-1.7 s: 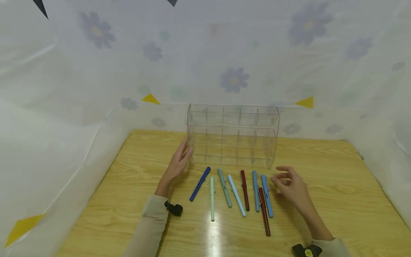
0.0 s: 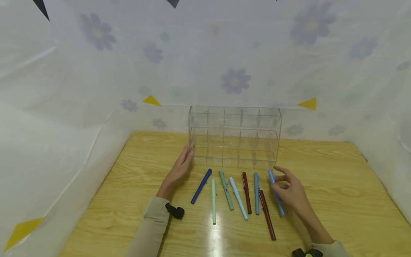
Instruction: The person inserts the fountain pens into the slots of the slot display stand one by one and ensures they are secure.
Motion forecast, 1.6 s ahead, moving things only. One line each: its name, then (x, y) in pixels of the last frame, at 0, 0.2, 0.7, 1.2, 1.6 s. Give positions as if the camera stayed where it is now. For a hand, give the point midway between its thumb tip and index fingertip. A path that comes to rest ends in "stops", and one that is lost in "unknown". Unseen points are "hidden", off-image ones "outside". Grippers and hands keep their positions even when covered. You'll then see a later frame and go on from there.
sky blue fountain pen: (277, 193) (279, 188) (271, 180) (255, 163) (250, 148)
right hand: (275, 176) (275, 172) (267, 165) (261, 148) (259, 135)

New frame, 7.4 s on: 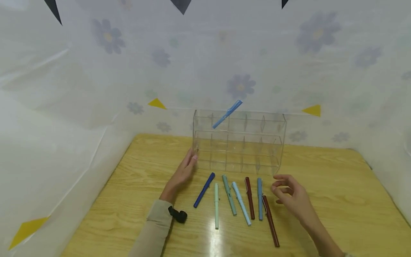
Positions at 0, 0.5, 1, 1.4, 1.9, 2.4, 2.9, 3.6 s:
dark red fountain pen: (271, 221) (271, 221) (271, 221) (276, 217) (273, 201) (267, 189) (264, 169) (262, 141)
right hand: (274, 183) (270, 204) (269, 210) (273, 206) (272, 187) (267, 172) (269, 153) (271, 126)

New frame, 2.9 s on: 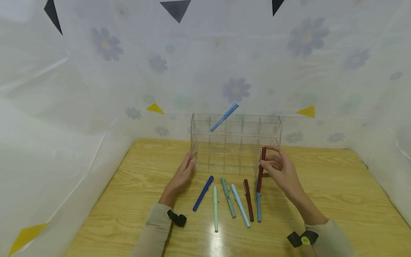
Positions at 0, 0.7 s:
dark red fountain pen: (261, 170) (258, 142)
right hand: (265, 154) (266, 127)

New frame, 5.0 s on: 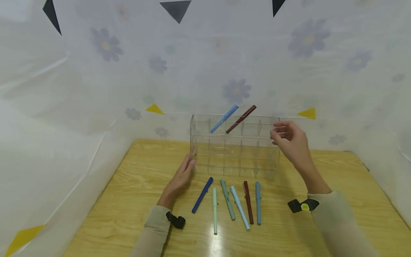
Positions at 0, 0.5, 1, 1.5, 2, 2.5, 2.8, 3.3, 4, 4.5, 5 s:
gray-blue fountain pen: (258, 203) (258, 203) (258, 203) (258, 203) (258, 203) (259, 203) (260, 204) (266, 196) (271, 188) (269, 166) (269, 149)
right hand: (274, 129) (273, 150) (272, 166) (268, 178) (262, 186) (258, 191) (259, 191) (264, 182) (265, 174) (274, 152) (279, 133)

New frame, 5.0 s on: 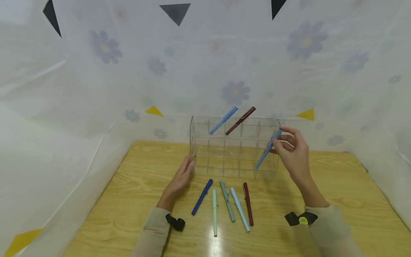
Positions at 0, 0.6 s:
gray-blue fountain pen: (268, 149) (269, 126)
right hand: (278, 134) (280, 113)

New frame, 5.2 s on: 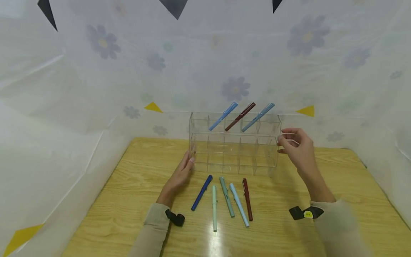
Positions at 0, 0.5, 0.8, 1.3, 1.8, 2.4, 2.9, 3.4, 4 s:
dark red fountain pen: (247, 199) (247, 199) (247, 199) (247, 199) (247, 199) (249, 200) (252, 191) (251, 185) (247, 175)
right hand: (281, 135) (273, 152) (268, 162) (258, 175) (250, 185) (248, 191) (250, 181) (251, 174) (251, 160)

